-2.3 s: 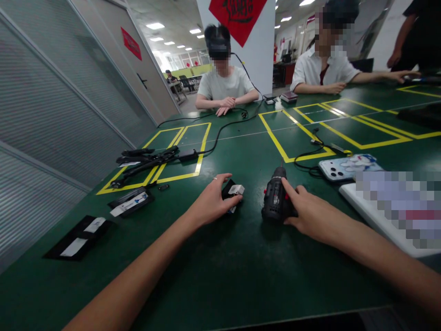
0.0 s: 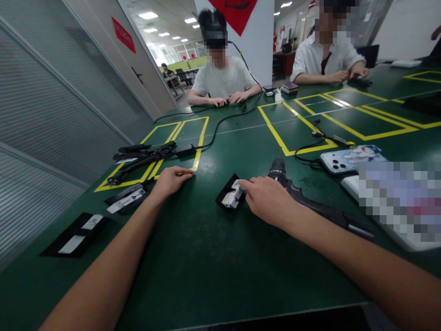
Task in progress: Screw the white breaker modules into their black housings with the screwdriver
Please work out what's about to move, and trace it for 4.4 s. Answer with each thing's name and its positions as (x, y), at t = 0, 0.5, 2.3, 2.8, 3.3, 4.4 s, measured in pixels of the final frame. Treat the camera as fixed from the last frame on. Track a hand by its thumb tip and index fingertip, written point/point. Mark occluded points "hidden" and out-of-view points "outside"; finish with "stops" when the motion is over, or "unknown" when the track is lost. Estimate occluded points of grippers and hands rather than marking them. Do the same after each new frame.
white breaker module with blue switch: (233, 195) (234, 192) (246, 178) (243, 181) (154, 206) (162, 206)
black breaker housing: (226, 192) (229, 189) hidden (161, 209) (158, 215) (158, 211)
small black retaining clip with screw: (181, 173) (193, 175) stops
left hand: (193, 175)/(192, 173) (228, 177)/(234, 173) unknown
right hand: (247, 192)/(240, 184) (234, 205)/(238, 173) (239, 182)/(254, 156) (238, 189)/(248, 156) (142, 224)/(155, 172) (157, 215)/(168, 177)

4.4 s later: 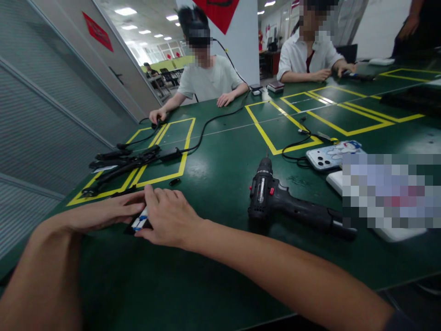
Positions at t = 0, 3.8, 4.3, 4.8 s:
white breaker module with blue switch: (141, 219) (134, 212) stops
small black retaining clip with screw: (175, 181) (131, 209) (137, 205) hidden
right hand: (134, 229)/(145, 187) (136, 211)/(136, 210) (137, 209)/(138, 209) (140, 212)/(151, 206)

